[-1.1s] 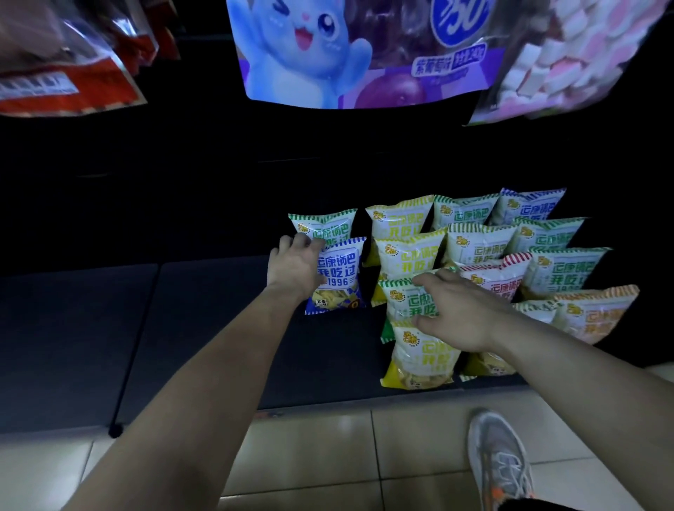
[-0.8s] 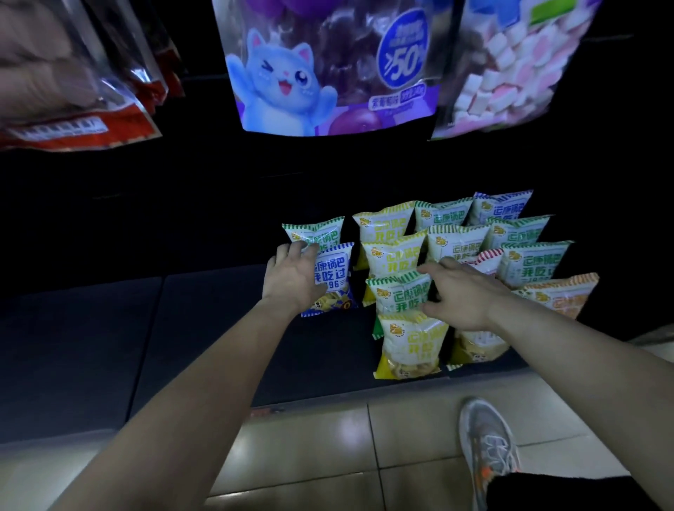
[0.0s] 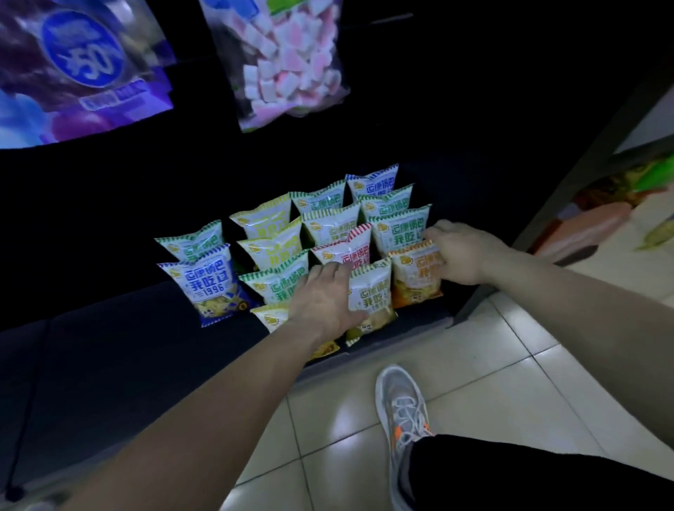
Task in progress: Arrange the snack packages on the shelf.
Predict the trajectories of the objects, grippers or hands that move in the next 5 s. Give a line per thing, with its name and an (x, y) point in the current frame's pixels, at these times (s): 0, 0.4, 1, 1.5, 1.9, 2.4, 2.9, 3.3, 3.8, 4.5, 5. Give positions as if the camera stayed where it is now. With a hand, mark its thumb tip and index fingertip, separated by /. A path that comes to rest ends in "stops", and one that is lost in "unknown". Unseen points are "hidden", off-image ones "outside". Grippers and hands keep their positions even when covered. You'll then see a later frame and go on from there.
yellow and white snack bag: (290, 327) (290, 327) (290, 327) (290, 327) (290, 327) (304, 328) (300, 321) (304, 318) (304, 325) stops
left hand: (368, 310)/(349, 256) (378, 310)/(359, 257) (374, 306)/(357, 257) (369, 306)/(359, 257) (372, 307)/(359, 254) (327, 319)/(301, 266) (307, 336)/(289, 291) (313, 332)/(292, 288) (320, 338)/(294, 287) (357, 247)/(341, 224) (358, 251)/(346, 227)
right hand: (427, 269)/(421, 231) (410, 282)/(398, 248) (419, 284)/(402, 252) (415, 281)/(401, 249) (420, 285)/(398, 242) (366, 303)/(352, 245) (359, 317)/(343, 275) (360, 317)/(347, 274) (335, 301)/(340, 250) (389, 240)/(383, 208) (393, 242)/(386, 216)

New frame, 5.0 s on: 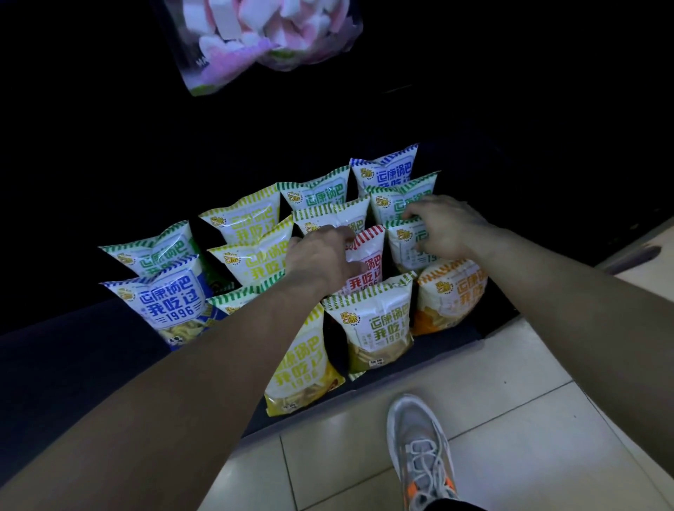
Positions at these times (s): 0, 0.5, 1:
left hand: (368, 261)/(351, 229) (357, 241)/(332, 203) (276, 290)/(261, 262)
right hand: (413, 247)/(403, 213) (387, 228)/(393, 183) (328, 275)/(325, 238)

